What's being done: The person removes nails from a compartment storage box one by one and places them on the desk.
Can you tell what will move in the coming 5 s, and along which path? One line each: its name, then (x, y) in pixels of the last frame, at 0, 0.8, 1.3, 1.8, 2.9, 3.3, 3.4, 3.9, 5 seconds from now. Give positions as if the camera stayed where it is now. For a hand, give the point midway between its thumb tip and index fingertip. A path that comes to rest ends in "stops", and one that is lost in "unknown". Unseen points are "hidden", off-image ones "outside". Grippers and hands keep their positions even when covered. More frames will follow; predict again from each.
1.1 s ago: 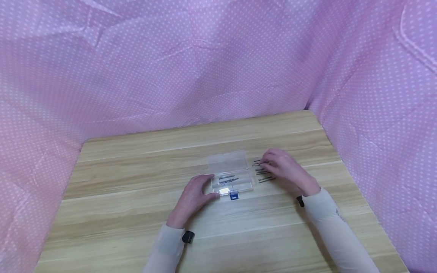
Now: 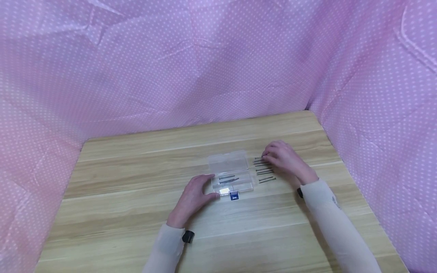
right hand: (263, 159) (261, 158) (260, 158) (260, 158) (261, 157) (259, 161) (258, 161) (252, 166) (237, 177)

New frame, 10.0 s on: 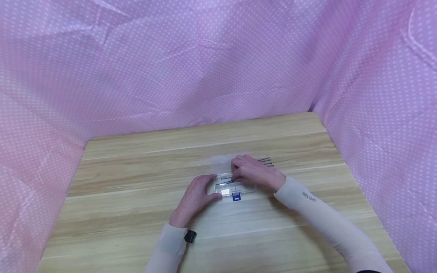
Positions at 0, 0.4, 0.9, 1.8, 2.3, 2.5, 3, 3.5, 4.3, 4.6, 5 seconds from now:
long dark metal nail: (225, 183) (225, 183) (229, 179) (231, 179) (232, 178) (233, 178) (236, 177) (240, 175) (250, 171) (254, 170) (257, 168)
right hand: (233, 183) (233, 181) (237, 182) (240, 181) (241, 180) (240, 180) (242, 178) (244, 177) (253, 173) (257, 171) (260, 169)

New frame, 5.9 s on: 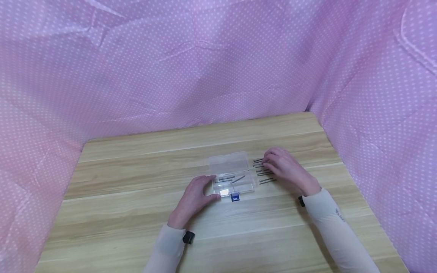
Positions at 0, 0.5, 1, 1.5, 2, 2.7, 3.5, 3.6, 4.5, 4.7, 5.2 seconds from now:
right hand: (263, 166) (265, 163) (266, 159) (265, 157) (264, 156) (263, 156) (262, 157) (262, 156) (258, 155) (256, 158) (249, 167)

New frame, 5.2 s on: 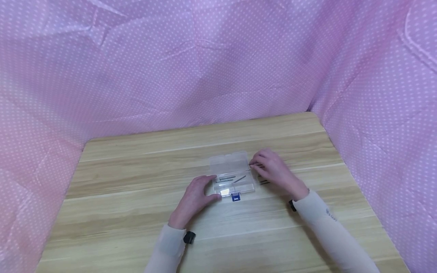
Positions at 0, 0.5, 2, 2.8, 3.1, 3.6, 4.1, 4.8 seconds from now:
long dark metal nail: (240, 179) (240, 179) (238, 180) (236, 179) (234, 177) (236, 176) (241, 173) (249, 166)
right hand: (250, 167) (242, 174) (237, 182) (239, 180) (239, 179) (240, 177) (244, 172) (251, 164)

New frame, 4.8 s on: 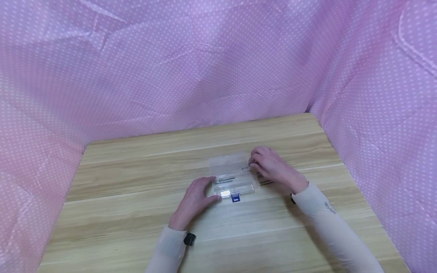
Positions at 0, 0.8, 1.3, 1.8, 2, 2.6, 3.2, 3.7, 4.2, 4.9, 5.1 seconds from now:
long dark metal nail: (249, 167) (258, 156) stops
right hand: (250, 166) (260, 155) (261, 153) (261, 154) (261, 155) (261, 156) (259, 154) (257, 153) (248, 162) (234, 176) (228, 181)

